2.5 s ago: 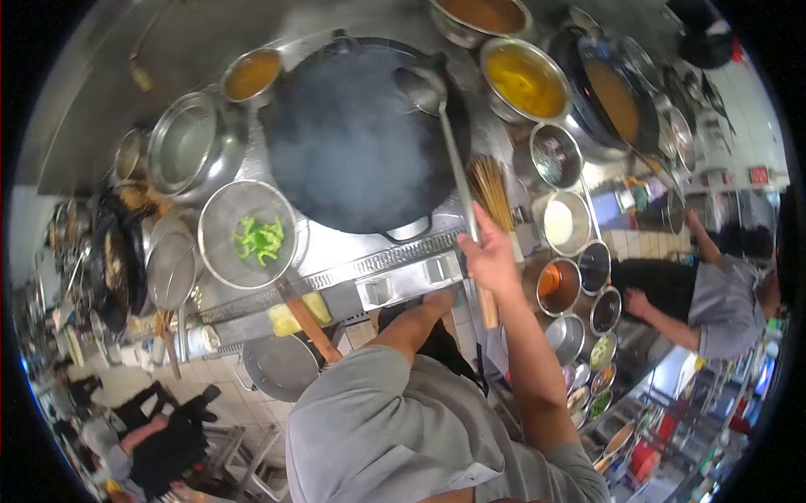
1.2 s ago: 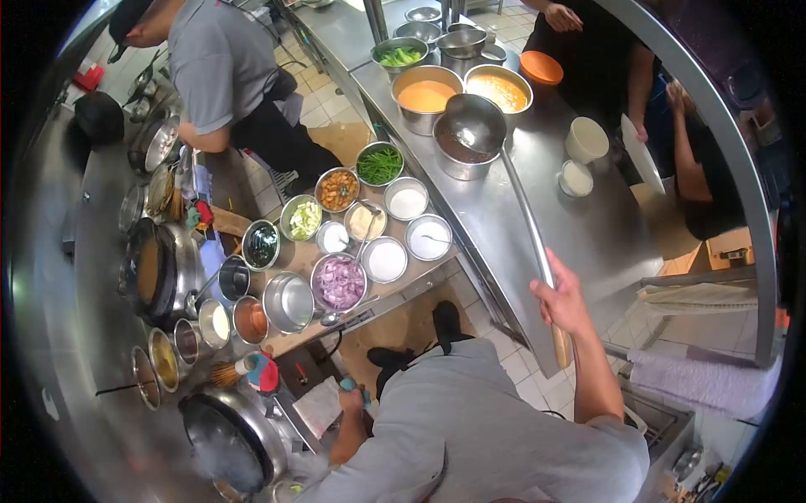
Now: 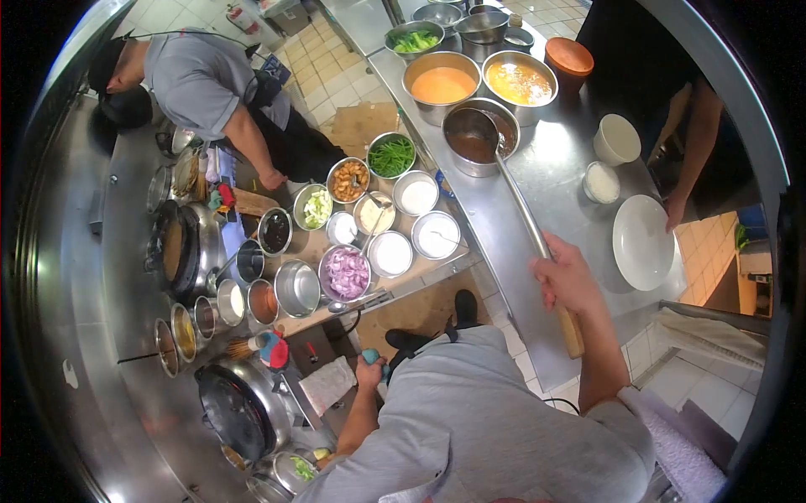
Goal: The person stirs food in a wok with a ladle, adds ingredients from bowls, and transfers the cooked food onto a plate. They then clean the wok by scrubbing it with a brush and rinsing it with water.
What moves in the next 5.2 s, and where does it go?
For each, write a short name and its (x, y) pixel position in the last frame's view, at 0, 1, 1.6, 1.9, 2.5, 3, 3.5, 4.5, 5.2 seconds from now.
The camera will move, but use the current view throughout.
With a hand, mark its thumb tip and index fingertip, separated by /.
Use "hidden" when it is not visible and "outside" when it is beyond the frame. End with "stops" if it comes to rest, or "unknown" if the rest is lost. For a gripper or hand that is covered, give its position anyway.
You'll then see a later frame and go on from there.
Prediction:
long steel ladle with wooden handle: (521, 207) (540, 194) (544, 196) (541, 197) (542, 205) (537, 210) (533, 212) (535, 210) (543, 213)
teal cloth: (371, 360) (372, 362) (453, 300) (532, 282) (535, 277) (537, 306) (533, 299) (527, 286) (533, 291)
left hand: (383, 358)/(368, 356) (385, 363)/(367, 360) (465, 311)/(448, 281) (525, 288)/(528, 251) (525, 296)/(531, 256) unknown
right hand: (535, 263)/(530, 235) (561, 252)/(550, 232) (563, 254)/(553, 236) (556, 255)/(548, 244) (558, 253)/(553, 252) (558, 266)/(559, 266) (573, 274)/(562, 278) (553, 269)/(540, 244) (557, 269)/(549, 255)

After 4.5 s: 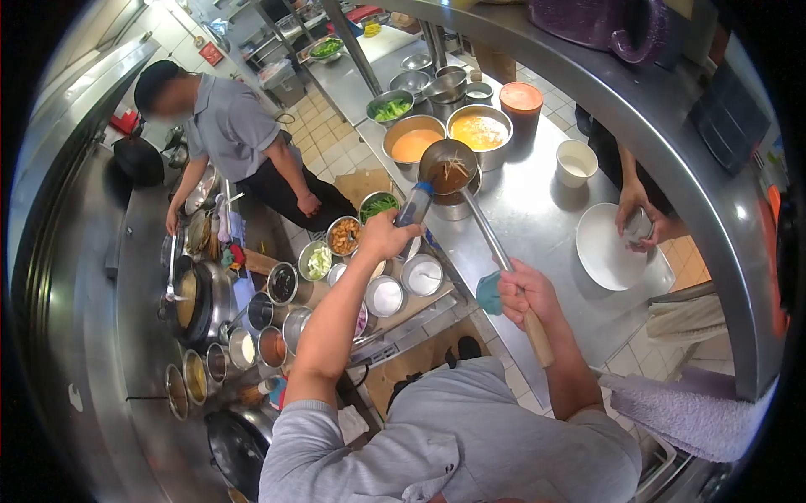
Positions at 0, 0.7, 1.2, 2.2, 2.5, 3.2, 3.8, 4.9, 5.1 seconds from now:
long steel ladle with wooden handle: (486, 229) (487, 228) (500, 258) (374, 235) (260, 334) (241, 441) (248, 446) (246, 428) (246, 428)
squeeze bottle with blue cap: (411, 211) (414, 207) (526, 124) hidden hidden hidden hidden hidden hidden
left hand: (418, 229)/(398, 222) (424, 227)/(409, 223) (569, 169)/(528, 63) (390, 392)/(342, 384) (276, 413)/(264, 411) (283, 466)/(279, 466) (287, 448)/(284, 447) (323, 371)/(320, 367) (323, 357)/(320, 354)
right hand: (506, 272)/(499, 258) (508, 271)/(501, 262) (507, 264)/(500, 267) (405, 274)/(390, 268) (266, 356)/(260, 354) (247, 450)/(238, 442) (243, 453)/(242, 444) (354, 238)/(357, 230) (357, 247)/(358, 241)

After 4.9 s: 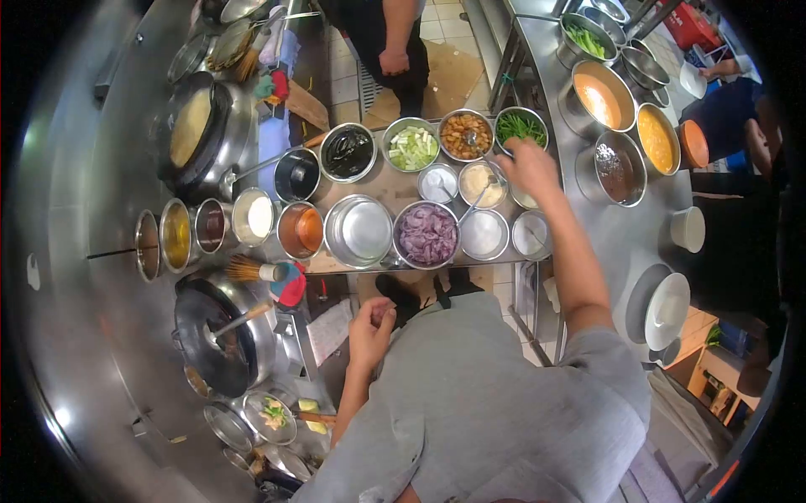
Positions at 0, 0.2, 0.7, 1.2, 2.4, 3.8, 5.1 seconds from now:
teal cloth: hidden hidden (596, 296) (596, 296) (596, 296) (596, 296) (576, 305)
small steel spoon: (476, 146) (479, 141) (479, 144) (478, 141) (305, 191) (469, 161) hidden
pinch of scallion pieces: hidden hidden hidden (423, 152) (298, 272) (228, 346) (228, 346)
left hand: (392, 312)/(386, 303) (403, 299)/(397, 289) (428, 152)/(425, 137) (431, 154)/(429, 143) (266, 313)/(260, 309) (322, 355)/(319, 349) (423, 336)/(422, 326)
right hand: (505, 161)/(510, 153) (490, 165)/(491, 158) (500, 153)/(495, 149) (501, 156)/(493, 153) (337, 192)/(331, 186) (492, 179)/(489, 167) (576, 336)/(579, 305)

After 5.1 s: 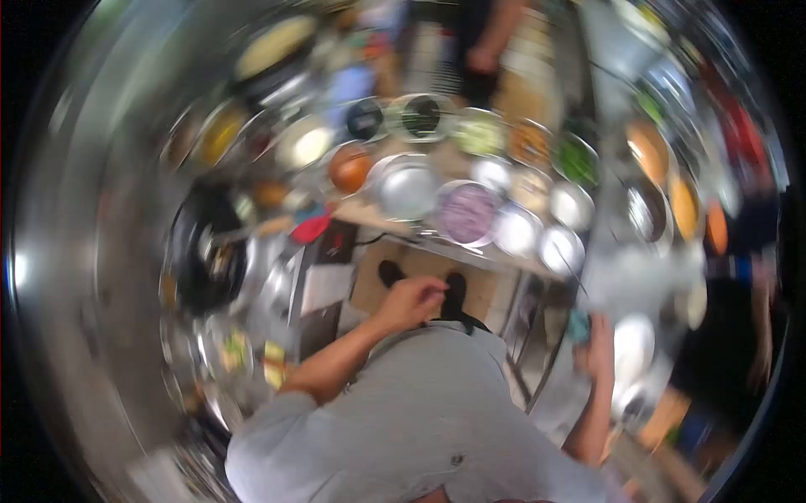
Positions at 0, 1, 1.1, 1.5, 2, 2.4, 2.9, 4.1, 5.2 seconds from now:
long steel ladle with wooden handle: (243, 234) (243, 234) (243, 234) (243, 234) (243, 234) (243, 234) (243, 234) (243, 240) (226, 242)
teal cloth: (579, 327) (288, 381) (289, 392) (278, 419) (255, 394) (258, 390) (264, 389) (248, 268) (271, 288)
wire strainer with wooden handle: (229, 350) (229, 350) (229, 352) (218, 368) (185, 307) (173, 286) (215, 353) stops
green pepper and meat pieces: (234, 350) (234, 350) (234, 350) (225, 362) (201, 299) (215, 260) (212, 260) (212, 260) (179, 248)
left hand: (440, 297)/(442, 287) (260, 411)/(262, 383) (261, 420)/(263, 394) (245, 434)/(242, 409) (216, 411)/(218, 383) (219, 408)/(222, 383) (232, 410)/(232, 381) (231, 270)/(231, 274) (252, 288)/(251, 285)
right hand: (579, 346)/(590, 316) (270, 356)/(275, 345) (269, 372)/(280, 372) (247, 380)/(247, 374) (212, 326)/(216, 324) (223, 325)/(223, 323) (265, 359)/(265, 352) (269, 257)/(257, 241) (248, 249)/(227, 241)

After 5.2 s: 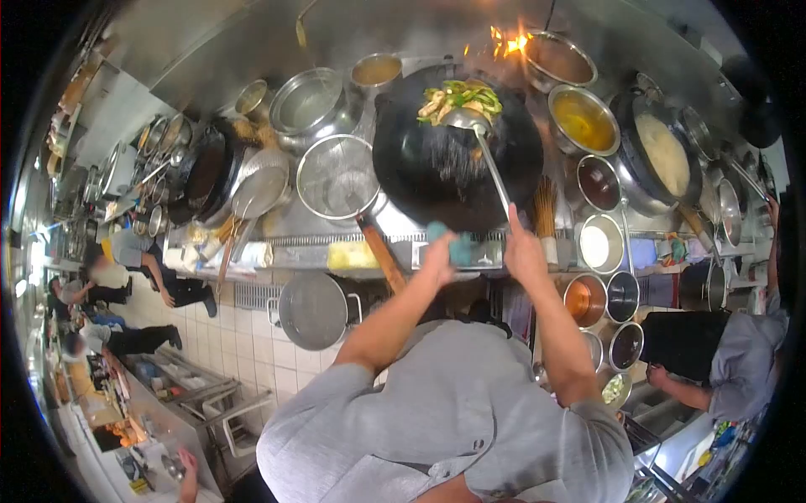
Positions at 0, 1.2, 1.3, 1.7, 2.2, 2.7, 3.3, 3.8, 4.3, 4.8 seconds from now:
long steel ladle with wooden handle: (499, 186) (498, 186) (503, 208) (490, 179) (494, 195) (514, 203) (593, 182) (590, 163) (494, 156) (500, 203)
teal cloth: (452, 243) (451, 258) (453, 237) (446, 244) (450, 222) (448, 208) (383, 273) (377, 274) (424, 228) (453, 206)
green pepper and meat pieces: (460, 102) (454, 98) (455, 126) (454, 113) (451, 128) (451, 140) (451, 140) (451, 140) (451, 140) (444, 146)
large black wok: (458, 151) (461, 157) (461, 150) (458, 148) (453, 139) stops
left hand: (457, 237)/(459, 232) (459, 247)/(457, 240) (457, 228)/(457, 225) (452, 236)/(453, 233) (451, 217)/(453, 216) (448, 193)/(450, 196) (373, 259)/(385, 255) (382, 264)/(370, 261) (406, 207)/(428, 215) (453, 189)/(451, 197)
right hand: (513, 239)/(514, 206) (513, 252)/(520, 218) (527, 272)/(530, 235) (507, 241)/(510, 206) (515, 253)/(516, 217) (522, 270)/(533, 241) (582, 198)/(590, 186) (573, 216)/(590, 194) (495, 207)/(504, 182) (511, 260)/(521, 228)

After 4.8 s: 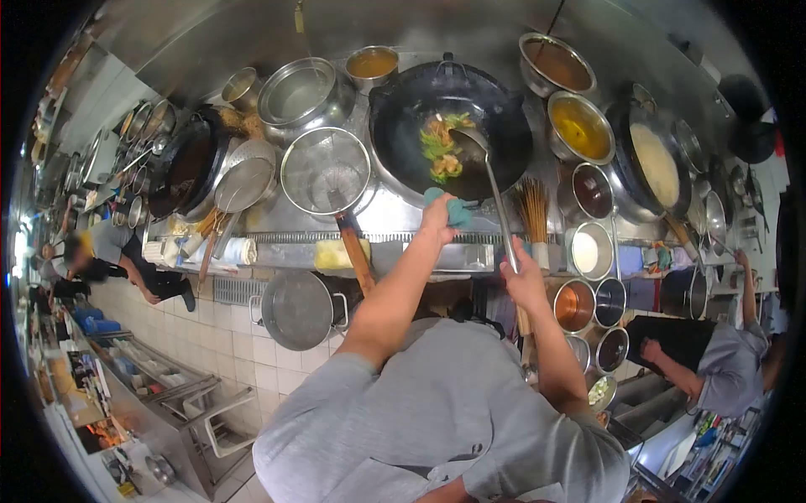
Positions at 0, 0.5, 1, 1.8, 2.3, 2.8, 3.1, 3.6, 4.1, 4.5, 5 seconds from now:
long steel ladle with wooden handle: (499, 207) (493, 200) (489, 197) (490, 195) (489, 189) (485, 187) (494, 216) (517, 206) (504, 185) (477, 187) (473, 182)
teal cloth: (450, 209) (443, 247) (447, 224) (441, 258) (434, 264) (434, 252) (443, 224) (441, 239) (438, 240) (431, 239) (429, 240)
green pepper and meat pieces: (442, 146) (450, 125) (453, 134) (448, 111) (450, 106) (454, 111) (452, 146) (449, 157) (443, 155) (438, 152) (434, 155)
large black wok: (451, 135) (453, 150) (453, 141) (450, 157) (450, 160) (453, 154) (454, 149) (453, 159) (448, 158) stops
left hand: (450, 191)/(449, 199) (446, 239)/(445, 235) (448, 217)/(449, 217) (447, 250)/(444, 244) (440, 257)/(438, 249) (441, 248)/(438, 242) (450, 213)/(450, 213) (446, 226)/(445, 226) (444, 228)/(439, 230) (440, 227)/(433, 228) (437, 232)/(431, 233)
right hand: (508, 266)/(519, 234) (508, 256)/(515, 222) (510, 255)/(513, 221) (507, 267)/(514, 232) (504, 258)/(510, 225) (501, 257)/(507, 222) (522, 282)/(521, 247) (526, 275)/(537, 242) (501, 235)/(516, 214) (474, 230)/(492, 210) (470, 226)/(488, 204)

